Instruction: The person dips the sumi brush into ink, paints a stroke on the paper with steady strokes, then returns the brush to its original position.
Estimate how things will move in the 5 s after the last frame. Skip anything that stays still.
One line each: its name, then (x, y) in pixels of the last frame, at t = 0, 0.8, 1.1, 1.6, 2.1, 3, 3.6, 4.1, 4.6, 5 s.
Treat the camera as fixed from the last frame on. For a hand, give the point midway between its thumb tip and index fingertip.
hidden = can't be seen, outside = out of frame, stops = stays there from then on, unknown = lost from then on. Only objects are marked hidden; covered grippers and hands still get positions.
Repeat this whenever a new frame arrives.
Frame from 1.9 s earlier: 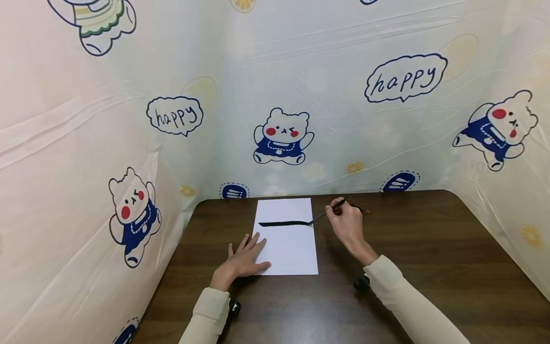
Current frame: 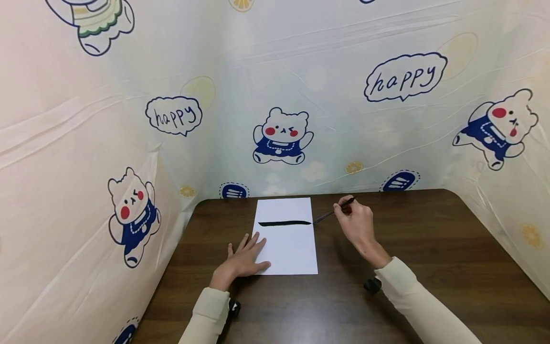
thin dark sumi brush: (334, 211) (347, 204) (355, 202) (368, 199) (379, 198) (390, 200) (385, 210) (375, 217) (372, 222) (370, 227)
right hand: (329, 206) (340, 201) (348, 199) (362, 196) (373, 195) (379, 200) (373, 209) (370, 221) (365, 231) (364, 236)

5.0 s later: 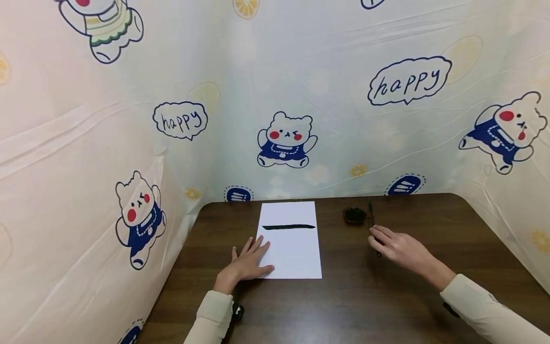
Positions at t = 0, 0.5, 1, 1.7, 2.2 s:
right hand: (369, 240) (366, 246) (366, 248) stops

